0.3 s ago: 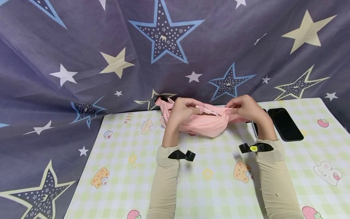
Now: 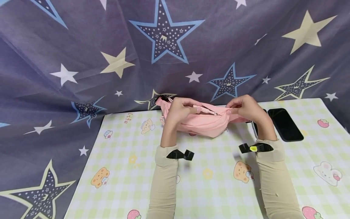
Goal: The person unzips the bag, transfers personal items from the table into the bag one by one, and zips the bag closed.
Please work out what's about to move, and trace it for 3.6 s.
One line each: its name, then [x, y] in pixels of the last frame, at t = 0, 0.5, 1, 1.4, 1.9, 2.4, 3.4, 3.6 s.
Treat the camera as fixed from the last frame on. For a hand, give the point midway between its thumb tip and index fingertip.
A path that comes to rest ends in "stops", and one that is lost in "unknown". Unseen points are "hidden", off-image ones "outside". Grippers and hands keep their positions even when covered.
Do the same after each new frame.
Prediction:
left hand: [196, 107] [189, 105] [181, 103] [178, 101] [174, 101] [170, 101] [161, 100] [160, 100]

